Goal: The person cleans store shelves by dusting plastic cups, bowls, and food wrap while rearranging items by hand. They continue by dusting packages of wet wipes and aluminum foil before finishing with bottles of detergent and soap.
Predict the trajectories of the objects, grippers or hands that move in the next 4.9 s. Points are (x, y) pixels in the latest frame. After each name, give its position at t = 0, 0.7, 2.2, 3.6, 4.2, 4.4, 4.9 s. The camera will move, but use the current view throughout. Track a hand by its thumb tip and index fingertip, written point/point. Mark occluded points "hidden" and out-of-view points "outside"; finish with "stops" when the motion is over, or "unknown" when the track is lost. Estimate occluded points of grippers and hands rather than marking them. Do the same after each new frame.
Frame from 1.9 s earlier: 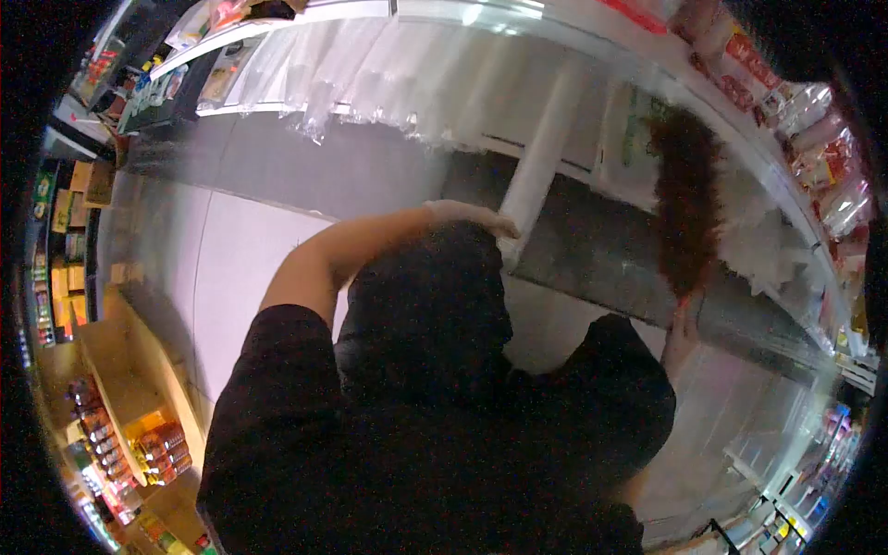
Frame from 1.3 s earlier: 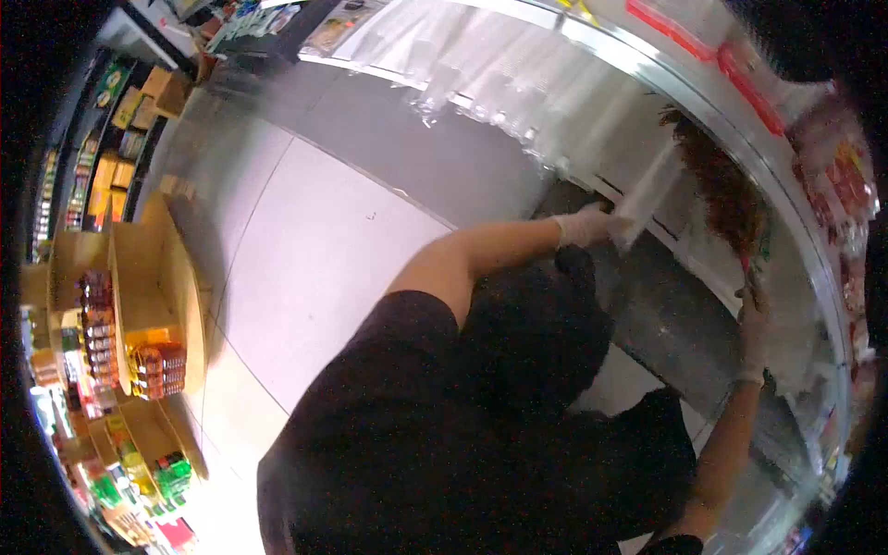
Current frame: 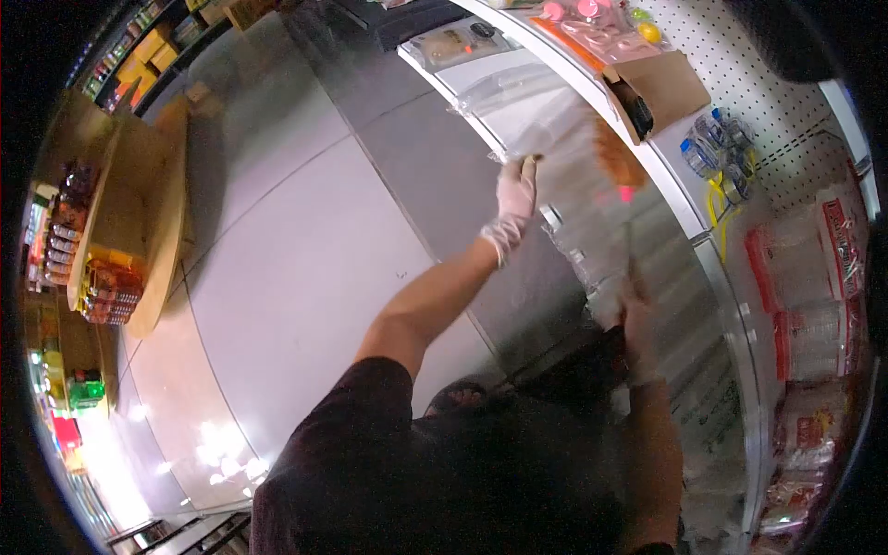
brown feather duster with red handle: (619, 164) (536, 119) (603, 183) (647, 214) (643, 209) (594, 179) (645, 385)
sleeve of clear plastic cups: (508, 89) (508, 89) (508, 89) (485, 63) (520, 99) (522, 118) (614, 191)
left hand: (541, 164)/(528, 152) (513, 167)/(515, 152) (445, 203)/(452, 202) (465, 82)/(453, 82) (481, 123)/(475, 94) (498, 139)/(502, 115) (604, 293)/(626, 261)
right hand: (615, 292)/(615, 277) (604, 230)/(601, 213) (630, 333)/(632, 312) (649, 324)/(654, 318) (651, 314)/(659, 301) (616, 324)/(623, 309) (679, 488)/(684, 476)

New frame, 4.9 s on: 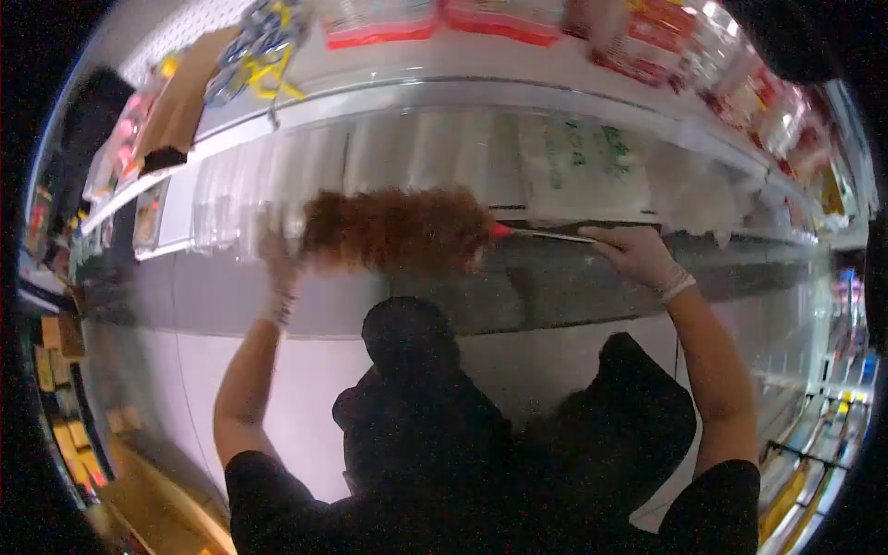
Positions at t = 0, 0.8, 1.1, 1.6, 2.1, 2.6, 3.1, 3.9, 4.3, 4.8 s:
brown feather duster with red handle: (423, 230) (650, 232) (693, 212) (800, 248) (865, 276) hidden hidden hidden hidden hidden
left hand: (309, 233)/(284, 203) (567, 296)/(597, 267) (669, 375)/(683, 340) (587, 353)/(575, 342) (723, 444)/(703, 396) unknown
right hand: (598, 244)/(593, 226) (640, 371)/(638, 364) (658, 333)/(661, 326) (761, 366)/(746, 371) (837, 414)/(831, 404) unknown

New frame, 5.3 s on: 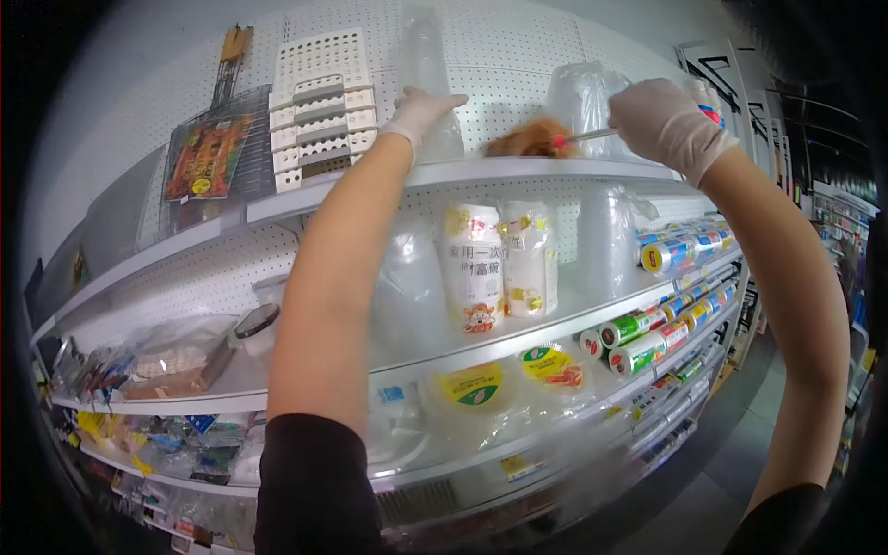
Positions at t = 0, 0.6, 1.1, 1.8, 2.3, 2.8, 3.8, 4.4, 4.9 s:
brown feather duster with red handle: (534, 140) (518, 139) (513, 135) (349, 10) (312, 29) (413, 10) (602, 32) (611, 45) (654, 79)
tall wrapped stack of clear plastic containers: (426, 76) (432, 82) (422, 83) (402, 73) (402, 73) (402, 73) (493, 137) (502, 131) (498, 53)
left hand: (457, 99)/(413, 92) (450, 116)/(425, 118) (443, 118)/(403, 114) (444, 131)/(417, 101) (436, 141)/(408, 115) unknown
right hand: (629, 121)/(630, 120) (607, 121)/(601, 116) (621, 118)/(621, 116) outside outside unknown

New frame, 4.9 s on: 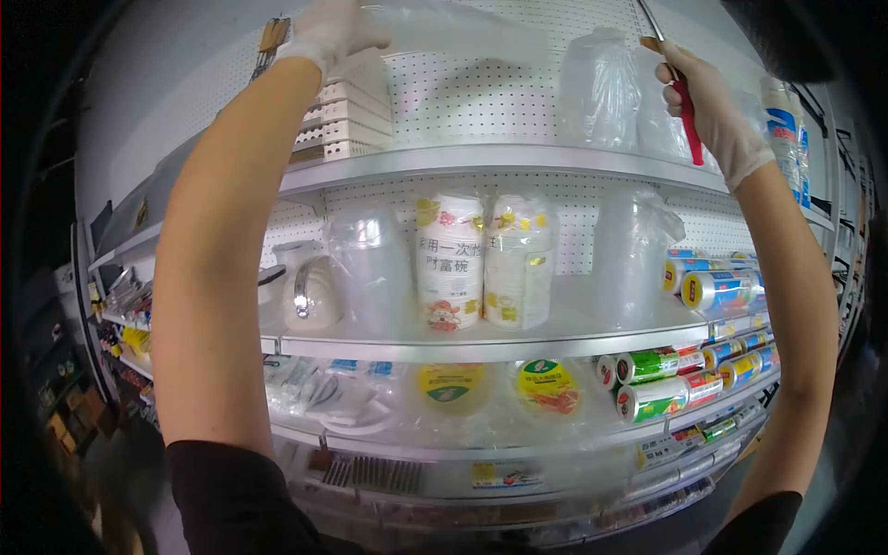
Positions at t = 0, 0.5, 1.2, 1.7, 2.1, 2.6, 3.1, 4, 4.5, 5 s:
brown feather duster with red handle: (658, 33) outside (640, 19) (753, 64) (737, 58) (780, 75) (748, 35) (702, 30) (750, 82) (786, 136)
tall wrapped stack of clear plastic containers: (451, 28) (439, 31) (443, 60) (408, 58) (423, 57) (429, 64) stops
bag of clear plastic bowls: (599, 92) (599, 92) (599, 92) (599, 92) (599, 92) (599, 92) (599, 90) (553, 93) (540, 91) (527, 89)
left hand: (382, 42)/(356, 13) (446, 88)/(426, 102) (448, 108)/(437, 66) (450, 115)/(430, 76) (447, 117)/(441, 76) (466, 101)/(438, 67) (602, 46)/(547, 35) (580, 66)/(546, 33) unknown
right hand: (662, 44)/(644, 46) (755, 92)/(735, 83) (798, 61)/(779, 36) unknown

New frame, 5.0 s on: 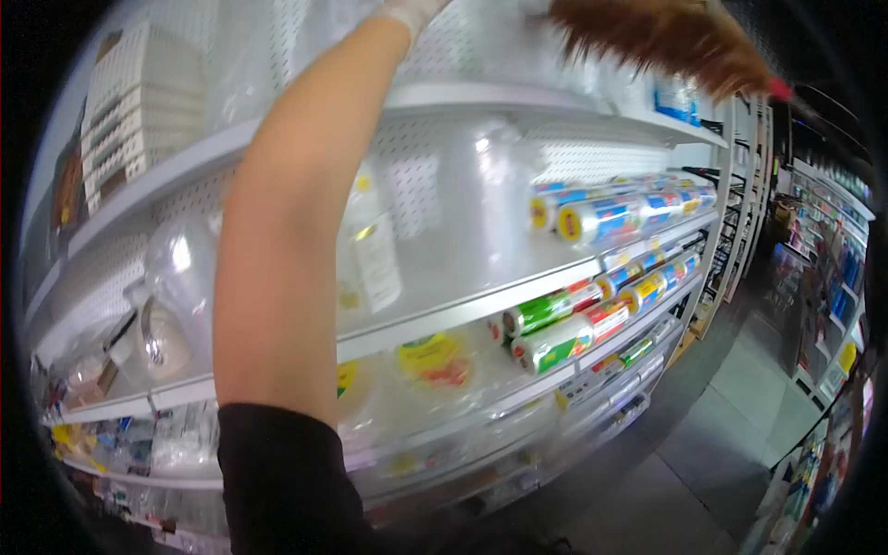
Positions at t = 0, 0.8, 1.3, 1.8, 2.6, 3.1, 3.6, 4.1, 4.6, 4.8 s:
brown feather duster with red handle: (680, 42) (691, 23) (617, 75) (739, 53) (738, 94) (667, 47) (686, 110) (777, 155) (699, 121) (704, 123)
bag of clear plastic bowls: (516, 39) (479, 36) (470, 32) stops
left hand: outside (501, 24)/outside (529, 50)/(509, 0) (578, 20)/outside (589, 42)/(537, 1) (601, 47)/(535, 26) (646, 68)/(648, 40) (698, 94)/(682, 69) (709, 119)/(687, 102) (697, 117)/(674, 95)

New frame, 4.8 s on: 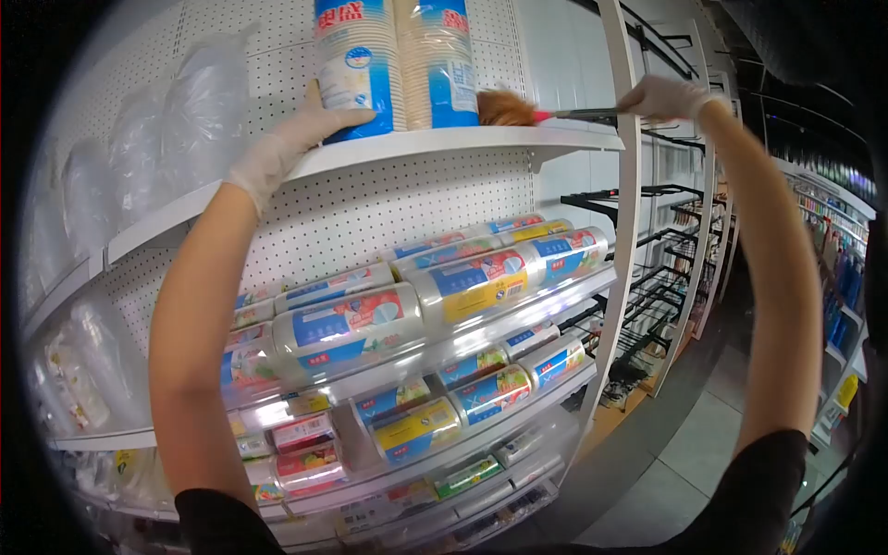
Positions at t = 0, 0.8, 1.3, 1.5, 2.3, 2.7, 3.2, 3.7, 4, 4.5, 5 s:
brown feather duster with red handle: (509, 110) (579, 127) (656, 137) (627, 145) (334, 302) (192, 455) (117, 433) outside (190, 476) (336, 525) (267, 537)
left hand: (373, 111)/(349, 87) (431, 115)/(391, 42) (433, 110)/(392, 52) (407, 109)/(370, 47) (443, 548)/(433, 536) outside outside outside outside outside outside
right hand: (632, 108)/(625, 108) (711, 129)/(700, 122) (731, 156)/(720, 142) (758, 286)/(750, 268) (554, 301)/(533, 283) (366, 432)/(338, 425) (143, 412)/(132, 400) outside (296, 548)/(290, 536) outside outside

